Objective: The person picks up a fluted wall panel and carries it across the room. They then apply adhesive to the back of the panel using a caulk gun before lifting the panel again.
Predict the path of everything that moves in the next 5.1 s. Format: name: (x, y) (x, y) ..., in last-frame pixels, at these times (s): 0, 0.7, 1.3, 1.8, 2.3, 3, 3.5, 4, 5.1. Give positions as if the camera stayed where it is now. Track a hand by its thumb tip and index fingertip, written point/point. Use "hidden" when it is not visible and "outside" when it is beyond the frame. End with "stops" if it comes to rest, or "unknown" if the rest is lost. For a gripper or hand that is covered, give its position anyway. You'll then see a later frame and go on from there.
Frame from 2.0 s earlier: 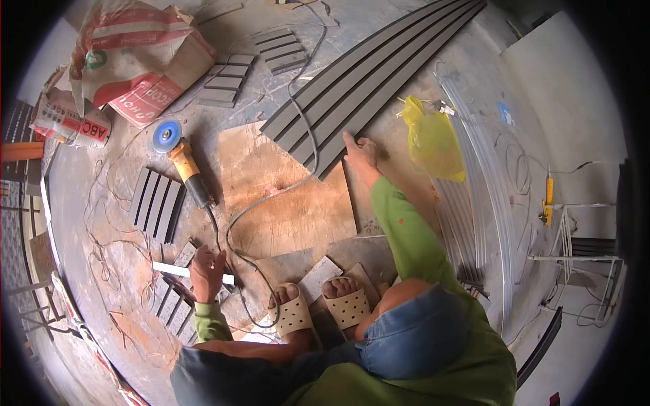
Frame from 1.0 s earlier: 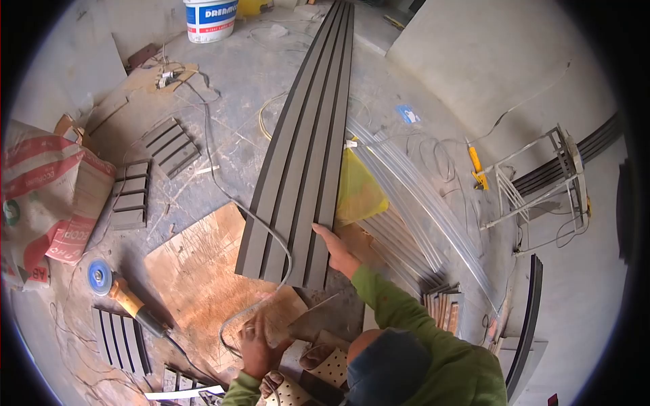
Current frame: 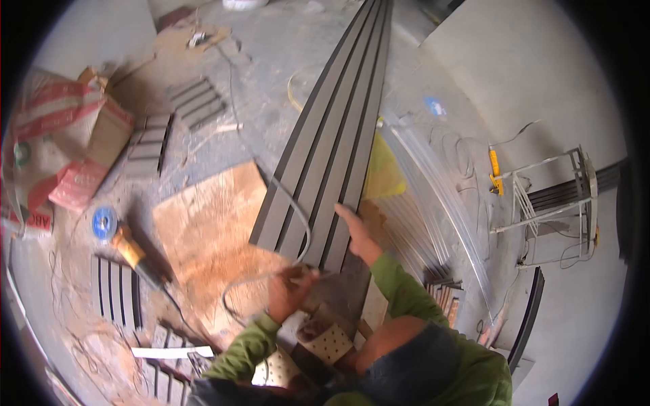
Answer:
long dark grey fluted wall panel: (340, 107) (332, 144) (377, 89) (450, 62) (554, 65) (589, 215) (589, 297) (610, 273) (548, 366)
grey power cord: (279, 273) (239, 269) (487, 103) stops
left hand: (321, 271)/(314, 276) (243, 268)/(237, 260) (241, 261)/(221, 240) (483, 324)/(439, 324) unknown
right hand: (338, 205)/(337, 202) (338, 214)/(333, 208) (374, 211)/(367, 220) (489, 300)/(462, 314) unknown

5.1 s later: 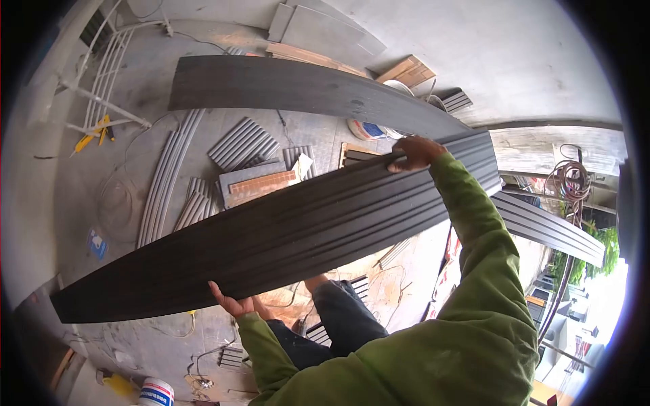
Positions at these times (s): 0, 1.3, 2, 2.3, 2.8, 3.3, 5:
long dark grey fluted wall panel: (284, 233) (279, 135) (269, 145) (264, 146) (210, 176) (193, 191) (255, 195)
left hand: (208, 281)/(216, 265) (243, 163)/(249, 156) (239, 172)/(246, 165) (238, 175)/(243, 170) (205, 204)/(207, 198) (190, 212)/(200, 207) (194, 268)/(202, 254)
right hand: (391, 168)/(395, 147) (349, 254)/(350, 262) (336, 239)/(335, 245) (334, 242)/(334, 248) (317, 230)/(316, 235) (306, 144)/(296, 151) (333, 144)/(322, 151)

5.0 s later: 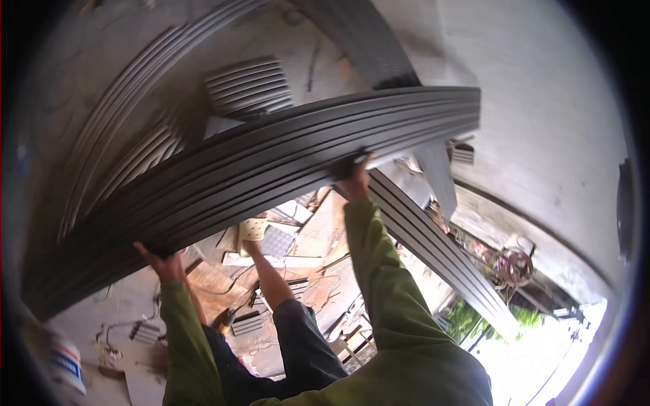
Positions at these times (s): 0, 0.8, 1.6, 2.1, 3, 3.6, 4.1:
long dark grey fluted wall panel: (254, 167) (249, 143) (257, 162) (271, 173) (77, 281) stops
left hand: (134, 241)/(148, 219) (143, 226)/(153, 212) (152, 238)/(160, 224) (163, 236)/(176, 223) (225, 357)/(192, 358) (200, 365)/(194, 354) (113, 387)/(120, 379)
right hand: (371, 151)/(348, 148) (350, 146)/(329, 146) (348, 166)/(344, 163) (363, 173)/(344, 177) (303, 299)/(311, 286) (215, 298)/(219, 263) (112, 181)/(137, 181)

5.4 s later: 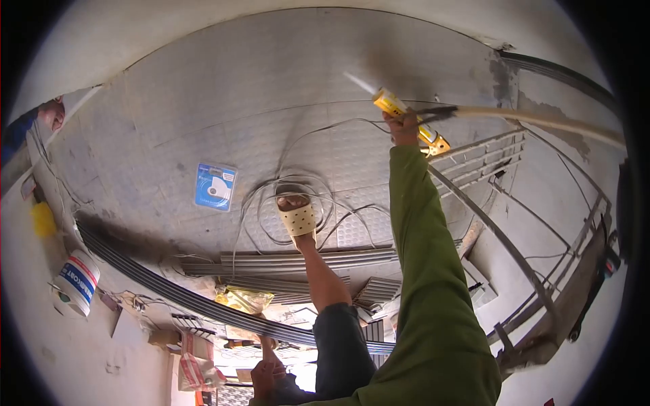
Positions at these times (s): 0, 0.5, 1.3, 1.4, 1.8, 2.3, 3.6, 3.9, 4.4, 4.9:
yellow caulk gun with adhesive tube: (406, 120) (411, 108) outside outside outside outside (115, 379) (99, 339) (92, 301) (89, 296)
left hand: (272, 358)/(277, 360) (262, 366)/(263, 359) outside outside outside outside (102, 363)/(106, 363) (89, 325)/(93, 326) (87, 291)/(90, 289) (85, 287)/(87, 287)
right hand: (396, 103)/(405, 102) (404, 107)/(403, 102) outside outside outside outside (129, 403)/(117, 392) (110, 359)/(104, 351) (102, 320)/(97, 314) (101, 314)/(95, 308)

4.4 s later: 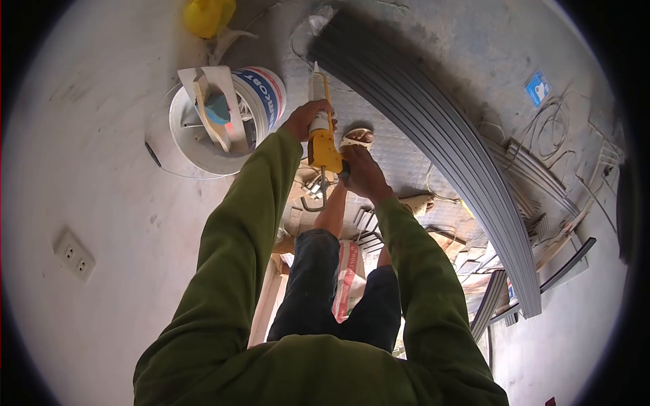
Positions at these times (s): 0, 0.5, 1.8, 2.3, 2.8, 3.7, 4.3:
yellow caulk gun with adhesive tube: (322, 130) (312, 122) (313, 120) (319, 125) (330, 136) (353, 157) (369, 175)
left hand: (330, 105)/(330, 108) (322, 98)/(322, 102) (326, 97)/(325, 101) (332, 103)/(331, 107) (344, 115)/(342, 119) (366, 138)/(365, 141) (383, 156)/(381, 158)
right hand: (342, 169)/(343, 152) (335, 160)/(335, 142) (336, 158)/(336, 143) (342, 163)/(343, 149) (350, 180)/(353, 163) (363, 200)/(369, 185) (377, 216)/(381, 202)

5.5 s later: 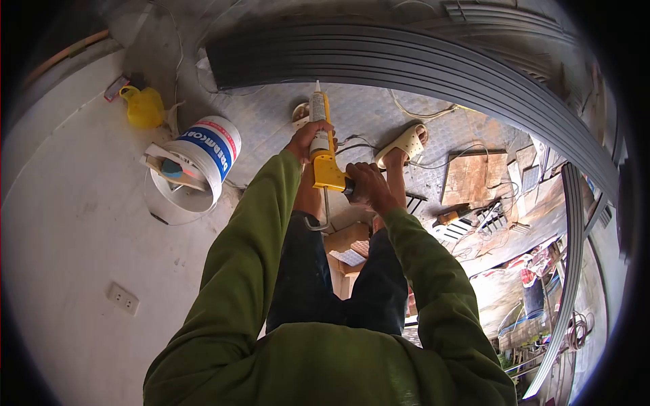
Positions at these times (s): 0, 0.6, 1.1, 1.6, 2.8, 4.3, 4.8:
yellow caulk gun with adhesive tube: (323, 147) (344, 149) (365, 152) (383, 155) (436, 163) (483, 173) (492, 176)
left hand: (331, 124)/(332, 127) (354, 126)/(355, 130) (377, 132)/(376, 136) (396, 135)/(395, 139) (451, 147)/(446, 149) (497, 163)/(490, 162) (505, 167)/(497, 167)
right hand: (351, 185)/(350, 174) (370, 191)/(370, 178) (385, 198)/(388, 183) (398, 201)/(403, 186) (439, 207)/(445, 201) (476, 212)/(481, 208) (484, 214)/(489, 212)

